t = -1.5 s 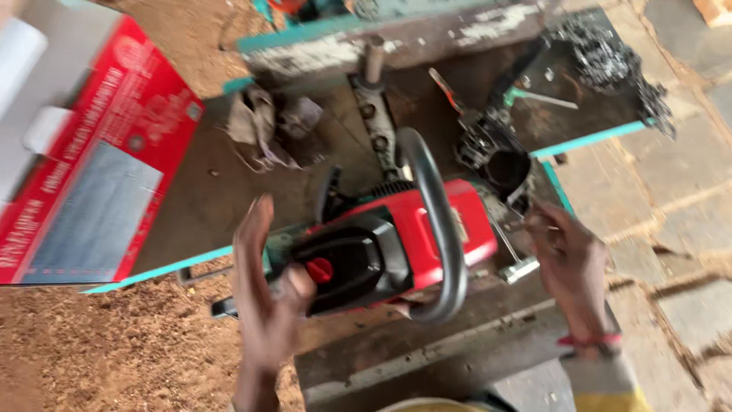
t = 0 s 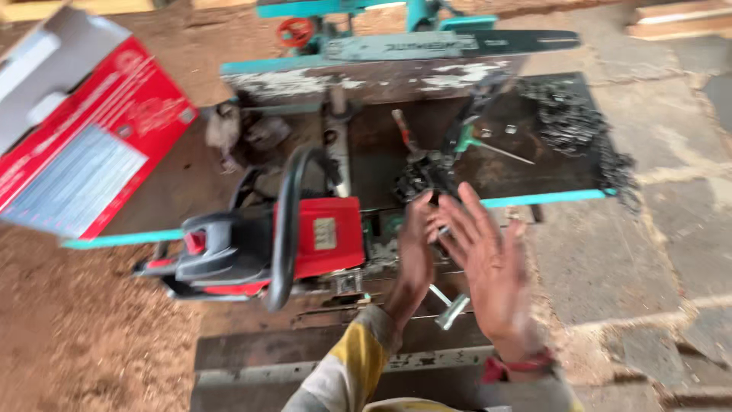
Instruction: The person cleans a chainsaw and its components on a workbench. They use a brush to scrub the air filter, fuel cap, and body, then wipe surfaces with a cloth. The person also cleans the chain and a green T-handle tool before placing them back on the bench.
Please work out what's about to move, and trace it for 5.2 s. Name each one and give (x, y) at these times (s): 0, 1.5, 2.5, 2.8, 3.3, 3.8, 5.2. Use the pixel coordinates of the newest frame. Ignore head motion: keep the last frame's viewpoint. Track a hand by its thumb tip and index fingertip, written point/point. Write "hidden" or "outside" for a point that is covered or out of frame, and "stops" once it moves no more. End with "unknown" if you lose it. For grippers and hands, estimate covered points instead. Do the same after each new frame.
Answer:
metal saw chain loop: (618, 174) (590, 184) (474, 256) (453, 289) (449, 302) (429, 296) (506, 313)
left hand: (433, 212)/(450, 204) (467, 222)/(460, 205) (487, 275)/(498, 244) (467, 308)/(474, 266) (445, 310)/(446, 275) (443, 315)/(445, 270) (414, 321)/(421, 301)
right hand: (505, 231)/(457, 199) (604, 206)/(603, 196) (512, 294)/(512, 269) (502, 312)/(502, 290) (477, 338)/(489, 314) (464, 332)/(470, 305) (664, 298)/(652, 293)

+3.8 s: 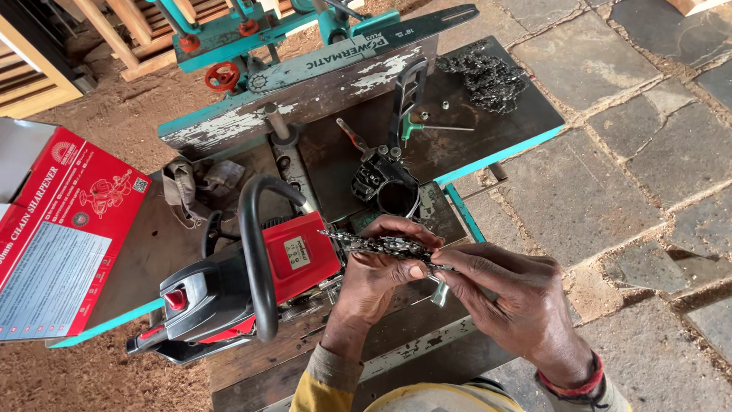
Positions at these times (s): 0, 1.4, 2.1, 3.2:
metal saw chain loop: (391, 246) (485, 258) (446, 277) (354, 337)
left hand: (422, 270)/(415, 233) (410, 293)/(413, 274) (364, 286)/(364, 274) (250, 297)/(205, 279)
right hand: (443, 278)/(440, 252) (622, 206)/(612, 205) (576, 235)/(580, 210) (403, 189)/(419, 177)

